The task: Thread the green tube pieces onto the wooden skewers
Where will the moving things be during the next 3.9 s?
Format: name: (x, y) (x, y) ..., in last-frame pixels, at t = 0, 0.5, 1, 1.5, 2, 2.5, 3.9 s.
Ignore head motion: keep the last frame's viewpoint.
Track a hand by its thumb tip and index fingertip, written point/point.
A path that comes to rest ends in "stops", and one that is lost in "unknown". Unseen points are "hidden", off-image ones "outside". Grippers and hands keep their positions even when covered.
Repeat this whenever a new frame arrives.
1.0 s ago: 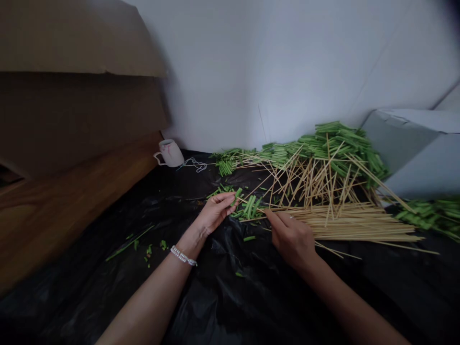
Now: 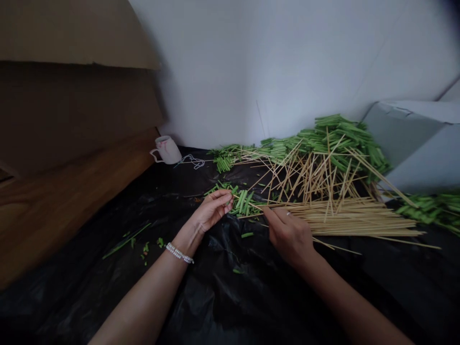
green tube piece: (238, 201) (244, 193) (243, 194) (240, 196) hidden hidden hidden
green tube piece: hidden hidden hidden (219, 183) (228, 189) (228, 189) (234, 201)
left hand: (232, 198)/(231, 195) (222, 185)/(223, 188) (227, 203)/(231, 200) (223, 186)/(222, 184) (229, 192)/(228, 188) (229, 192)/(227, 188) (234, 201)/(230, 197)

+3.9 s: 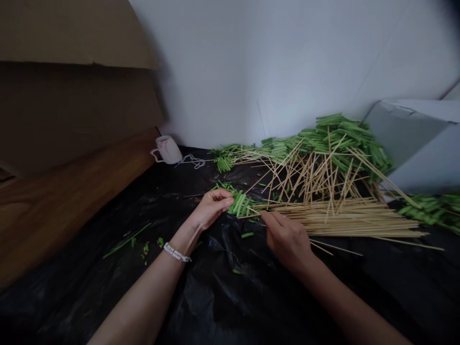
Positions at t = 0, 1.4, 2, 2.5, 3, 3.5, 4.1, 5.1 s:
green tube piece: hidden hidden (229, 187) (230, 188) (230, 189) (233, 192) stops
left hand: (234, 200)/(230, 197) (216, 199)/(213, 194) (227, 191)/(226, 189) (229, 192)/(230, 189) (229, 193)/(230, 190) (232, 196)/(232, 193) (234, 197)/(234, 197) (243, 204)/(238, 205)

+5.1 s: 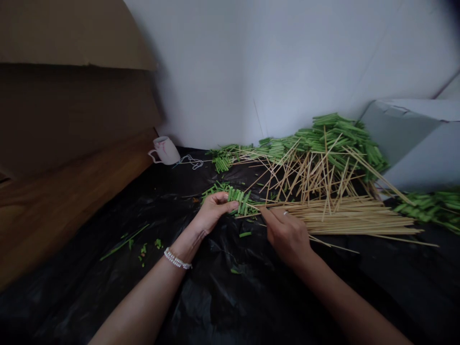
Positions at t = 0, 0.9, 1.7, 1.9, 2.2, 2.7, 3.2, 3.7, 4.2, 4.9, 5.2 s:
wooden skewer with green tube pieces: (257, 208) (257, 186) (328, 154) (333, 153) hidden hidden hidden hidden hidden hidden hidden
green tube piece: (231, 196) (204, 169) hidden hidden hidden hidden hidden hidden hidden hidden hidden
left hand: (241, 204)/(235, 206) (215, 187)/(216, 180) (217, 188)/(222, 182) stops
right hand: (270, 218)/(259, 208) (290, 203)/(278, 196) (307, 180)/(303, 179) (316, 178)/(326, 170) (319, 177)/(323, 176) (290, 197)/(285, 201) (302, 205)/(297, 208) (301, 206)/(296, 207) (295, 206)/(292, 209) (283, 208)/(283, 212) (280, 208)/(277, 208)

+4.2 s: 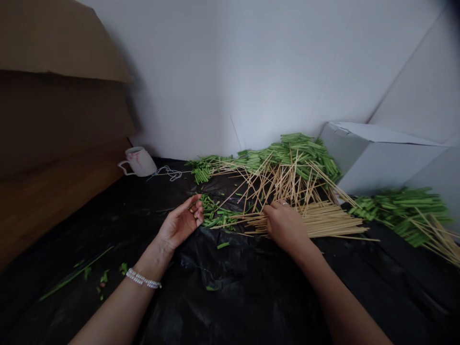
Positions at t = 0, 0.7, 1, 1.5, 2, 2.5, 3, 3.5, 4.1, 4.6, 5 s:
wooden skewer: hidden hidden hidden hidden hidden hidden hidden (259, 241) (263, 236) (263, 232) (264, 232)
left hand: (193, 201)/(199, 196) (194, 201)/(200, 197) (194, 202)/(200, 196) (194, 201)/(200, 196) (194, 201)/(200, 196) (194, 201)/(200, 196) (191, 200)/(196, 195) (201, 209)/(200, 206) (199, 214)/(192, 214) (193, 216)/(193, 216) (208, 208)/(209, 204)
right hand: (269, 215)/(268, 218) (259, 218)/(260, 222) (256, 218)/(254, 218) (264, 216)/(258, 217) (269, 216)/(269, 221) (264, 218)/(264, 221) (248, 223)/(244, 222) (228, 248)/(216, 239) (241, 234)/(227, 224) (243, 231)/(231, 219) (248, 229)/(232, 217)

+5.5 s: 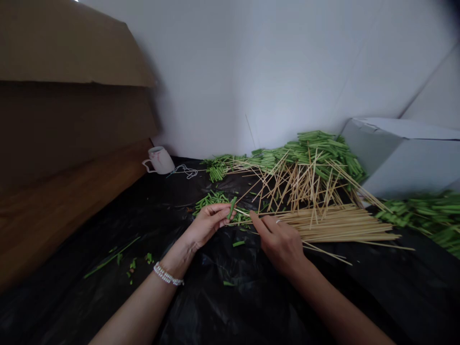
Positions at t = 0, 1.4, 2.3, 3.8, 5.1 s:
green tube piece: (233, 205) (235, 209) (236, 218) (253, 213) (250, 215)
left hand: (232, 211)/(234, 207) (236, 214)/(237, 213) (241, 220)/(241, 220) (207, 205)/(207, 205) (204, 209)/(203, 212)
right hand: (267, 226)/(252, 213) (264, 229)/(250, 217) (259, 231)/(249, 223) (267, 225)/(256, 216) (264, 226)/(254, 216)

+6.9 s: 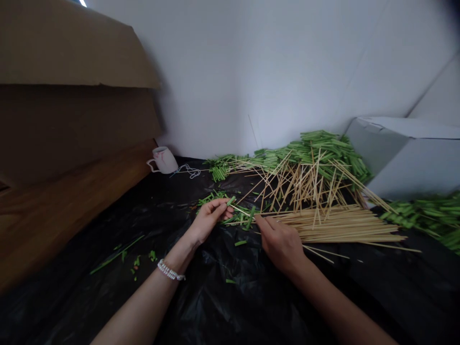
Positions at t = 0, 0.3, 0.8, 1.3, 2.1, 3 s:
green tube piece: (231, 201) (232, 202) (229, 201) (232, 202) (242, 215) (245, 212)
left hand: (230, 205)/(232, 201) (231, 206)/(234, 205) (229, 204)/(232, 203) (232, 207)/(234, 206) (240, 217)/(239, 219) (215, 207)/(215, 204)

